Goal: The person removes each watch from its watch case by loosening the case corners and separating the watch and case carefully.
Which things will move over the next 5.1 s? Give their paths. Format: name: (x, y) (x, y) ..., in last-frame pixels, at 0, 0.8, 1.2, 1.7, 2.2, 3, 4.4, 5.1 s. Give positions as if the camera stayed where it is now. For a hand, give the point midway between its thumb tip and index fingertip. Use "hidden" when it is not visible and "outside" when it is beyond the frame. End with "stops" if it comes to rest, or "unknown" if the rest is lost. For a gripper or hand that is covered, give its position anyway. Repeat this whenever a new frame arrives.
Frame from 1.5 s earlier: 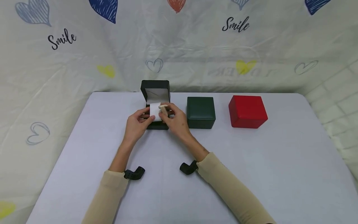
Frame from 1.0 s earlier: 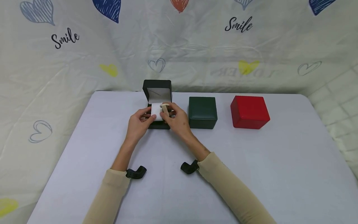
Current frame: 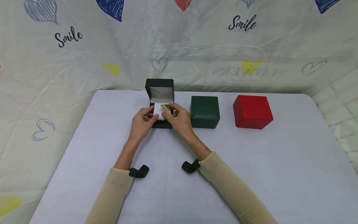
cream wristwatch with gold dial: (166, 108) (165, 107) (165, 108) (166, 108) (167, 108) (166, 106) (160, 109) (160, 113)

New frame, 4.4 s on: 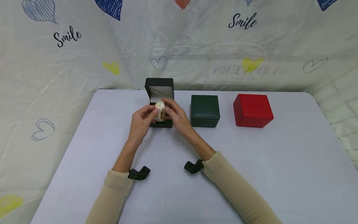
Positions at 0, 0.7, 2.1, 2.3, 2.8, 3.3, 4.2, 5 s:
cream wristwatch with gold dial: (160, 109) (159, 112) (156, 119) (155, 120) (153, 126) (149, 132) (148, 137) (147, 139)
left hand: (163, 108) (164, 112) (160, 123) (160, 125) (156, 128) (151, 133) (150, 138) (149, 140)
right hand: (168, 103) (165, 108) (161, 116) (160, 117) (159, 121) (154, 127) (153, 134) (153, 135)

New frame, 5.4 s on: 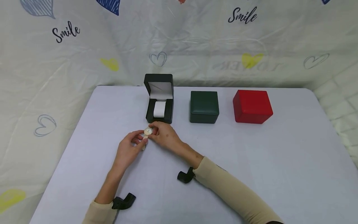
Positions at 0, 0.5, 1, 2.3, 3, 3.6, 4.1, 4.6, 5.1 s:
left hand: (149, 135) (148, 133) (147, 133) (152, 124) (172, 121) (186, 119) (191, 117) (195, 114) (196, 113)
right hand: (153, 132) (154, 132) (155, 132) (175, 116) (199, 105) (216, 100) (219, 101) (217, 103) (216, 105)

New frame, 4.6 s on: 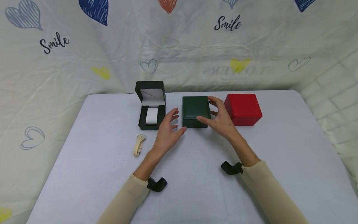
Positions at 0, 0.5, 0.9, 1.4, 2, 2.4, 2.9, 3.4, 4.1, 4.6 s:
right hand: (208, 107) (207, 109) (207, 108) (206, 109) (206, 108) (206, 107) (207, 104) (206, 103) (207, 99) (207, 98)

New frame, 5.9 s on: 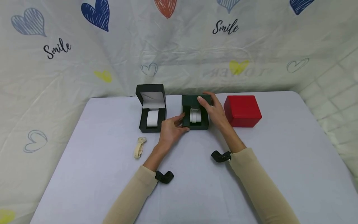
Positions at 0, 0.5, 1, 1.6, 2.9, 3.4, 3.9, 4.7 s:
right hand: (206, 95) (209, 91) (209, 91) (208, 93) (202, 110) (202, 113) (200, 114) (199, 116)

